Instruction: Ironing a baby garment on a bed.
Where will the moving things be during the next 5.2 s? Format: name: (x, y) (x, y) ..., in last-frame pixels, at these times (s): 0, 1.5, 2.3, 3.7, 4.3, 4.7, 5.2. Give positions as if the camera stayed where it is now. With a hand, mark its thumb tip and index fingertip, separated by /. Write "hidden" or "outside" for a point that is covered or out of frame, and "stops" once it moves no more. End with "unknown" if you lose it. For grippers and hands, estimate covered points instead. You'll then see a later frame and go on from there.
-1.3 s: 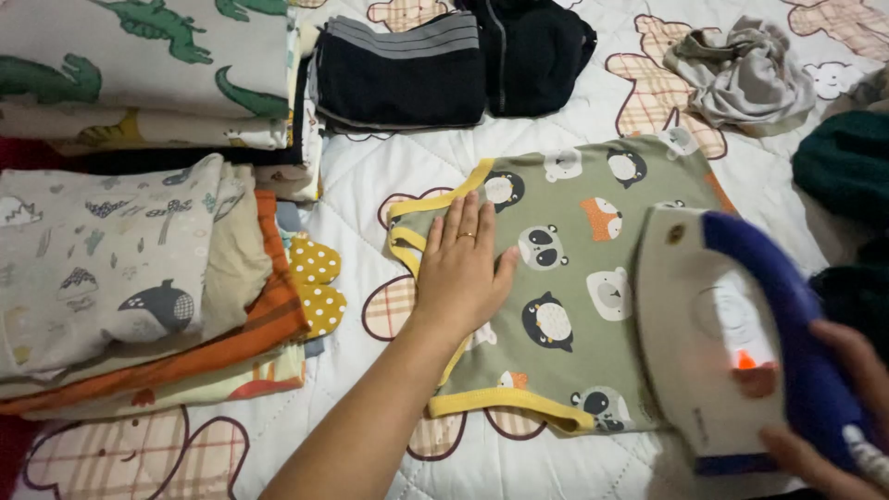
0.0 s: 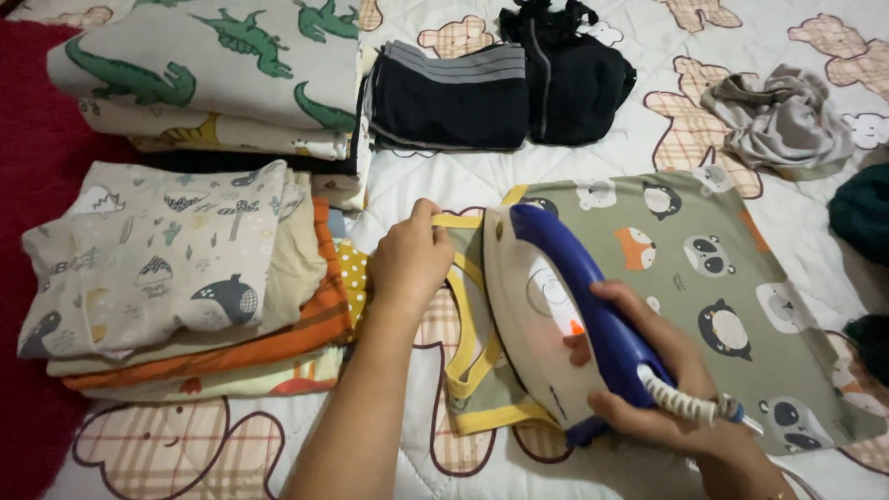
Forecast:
blue and white clothes iron: (569, 319) (609, 328) (753, 272) (686, 280) (646, 294) stops
green animal-print baby top with yellow trim: (653, 299) (636, 303) (636, 303) (636, 303) (636, 303) (618, 315) (621, 315)
left hand: (440, 229)/(434, 215) (505, 235)/(506, 196) (544, 286)/(525, 231) (528, 264)/(517, 222) (511, 252)/(505, 218) (455, 220)/(442, 212) (452, 223)/(445, 223)
right hand: (594, 398)/(595, 288) (642, 406)/(646, 302) (773, 329)/(818, 250) (696, 341)/(738, 244) (663, 371)/(700, 268) (655, 387)/(695, 270) (658, 381)/(694, 268)

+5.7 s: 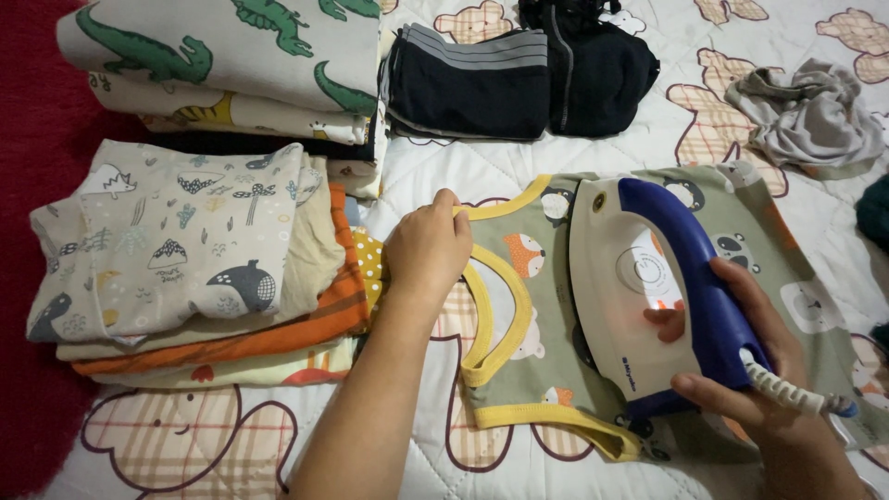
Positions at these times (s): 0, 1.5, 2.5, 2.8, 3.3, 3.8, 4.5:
blue and white clothes iron: (658, 292) (578, 368) (621, 369) (611, 316) (740, 282) (825, 390) (623, 312)
green animal-print baby top with yellow trim: (646, 312) (642, 306) (666, 315) stops
left hand: (460, 212)/(451, 211) (463, 201)/(452, 187) (513, 216)/(516, 178) (545, 238)/(532, 184) (547, 279)/(531, 225) (551, 278)/(534, 223) (555, 240)/(547, 186)
right hand: (673, 381)/(712, 266) (611, 465)/(622, 339) (666, 458)/(680, 339) (629, 397)/(653, 281) (769, 341)/(802, 264) (824, 405)/(866, 325) (659, 394)/(669, 281)

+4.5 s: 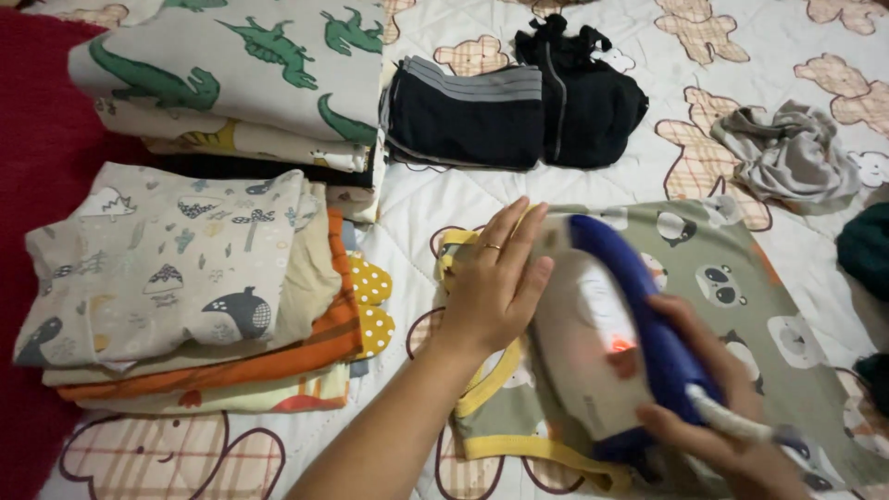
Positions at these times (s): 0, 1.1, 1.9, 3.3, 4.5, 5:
blue and white clothes iron: (611, 331) (773, 402) (607, 358) (589, 363) (763, 349) (752, 354)
green animal-print baby top with yellow trim: (667, 333) (667, 333) (644, 327) (652, 346) stops
left hand: (546, 261)/(539, 209) (530, 275)/(516, 231) (449, 232)/(446, 224) (529, 275)/(518, 202) (538, 292)/(532, 249) (534, 290)/(533, 253)
right hand: (645, 412)/(655, 301) (872, 408)/(862, 380) (650, 450)/(664, 342) (631, 440)/(635, 331) (790, 416)/(863, 340) (777, 424)/(849, 367)

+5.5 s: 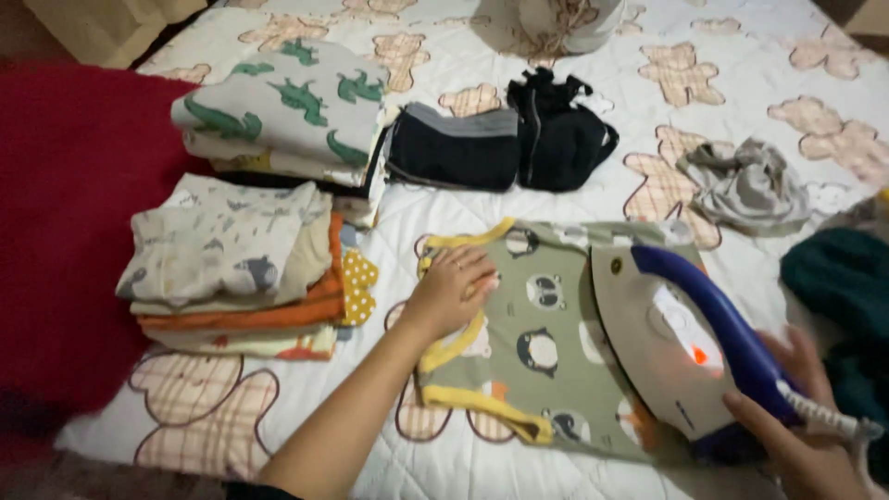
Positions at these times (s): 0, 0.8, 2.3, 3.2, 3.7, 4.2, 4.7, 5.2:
blue and white clothes iron: (683, 347) (690, 352) (646, 406) (644, 358) (598, 295) (560, 281) (659, 294) (632, 236)
green animal-print baby top with yellow trim: (581, 333) (568, 318) (582, 315) stops
left hand: (491, 287)/(491, 269) (419, 366)/(413, 345) (419, 372)/(415, 353) (538, 364)/(532, 323) (575, 404)/(573, 333) (571, 401)/(566, 330) (563, 393)/(546, 324) (556, 389)/(546, 323)
right hand: (732, 394)/(794, 337) (707, 313)/(700, 277) (694, 401)/(664, 368) (653, 341)/(634, 317) (611, 285)/(607, 259) (571, 255)/(563, 237) (687, 275)/(681, 257) (648, 211)/(636, 186)

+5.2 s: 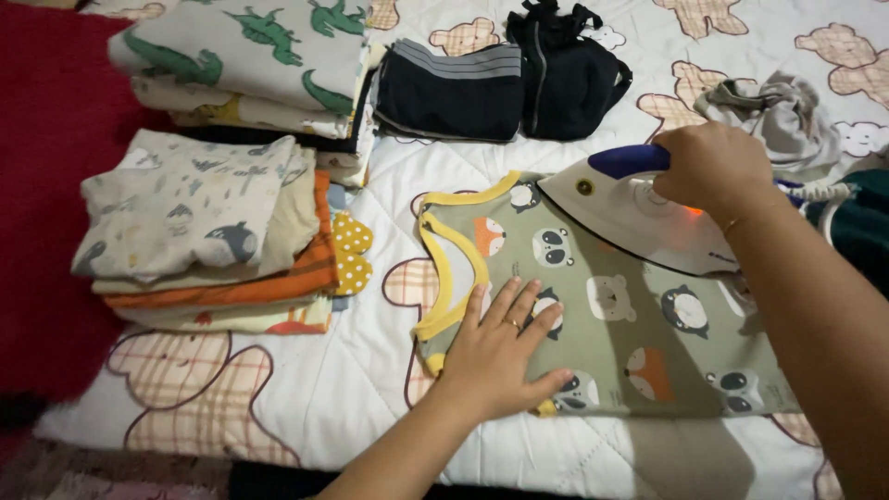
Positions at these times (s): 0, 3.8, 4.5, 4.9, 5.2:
blue and white clothes iron: (653, 211) (685, 384) (676, 273) (667, 235) (710, 340)
left hand: (564, 376)/(555, 305) (513, 340)/(515, 316) (602, 328)/(565, 255) (602, 339)/(574, 279) (570, 309)/(552, 258)

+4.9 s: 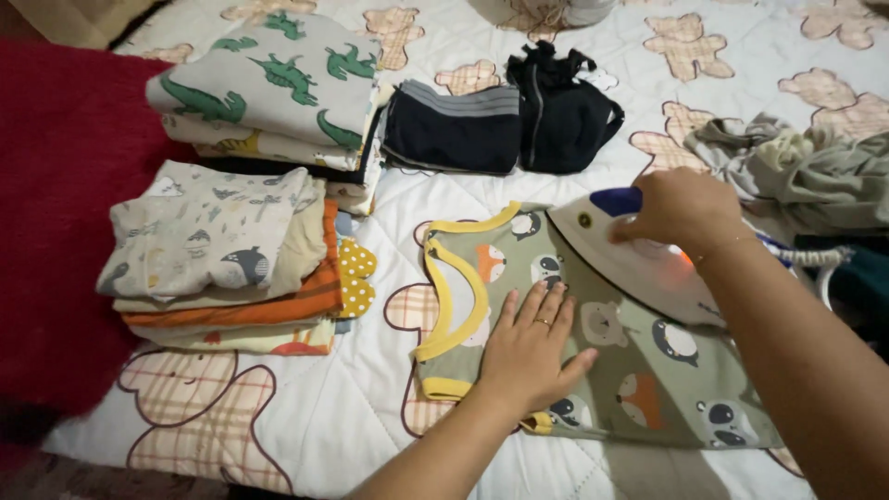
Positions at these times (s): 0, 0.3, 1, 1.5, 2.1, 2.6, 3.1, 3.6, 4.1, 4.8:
blue and white clothes iron: (653, 254) (695, 353) (519, 260) (524, 263) (553, 288) (616, 368) (657, 398) (631, 289) (601, 250) (667, 378)
green animal-print baby top with yellow trim: (597, 326) (597, 326) (573, 329) (580, 330) (588, 333) (573, 316) (581, 323) (569, 321) (572, 320) (568, 311)
left hand: (594, 354)/(567, 297) (563, 324)/(545, 276) (431, 247)/(416, 248) (425, 250)/(417, 250) (424, 252)/(418, 255) (422, 251)/(415, 255) (423, 251)/(416, 254) (425, 248)/(427, 235) stops
right hand: (615, 246)/(646, 210) (649, 336)/(672, 294) (488, 260)/(520, 222) (489, 267)/(518, 222) (514, 281)/(546, 244) (591, 376)/(621, 334) (631, 399)/(657, 346) (611, 296)/(630, 252) (572, 249)/(595, 213) (661, 378)/(692, 341)

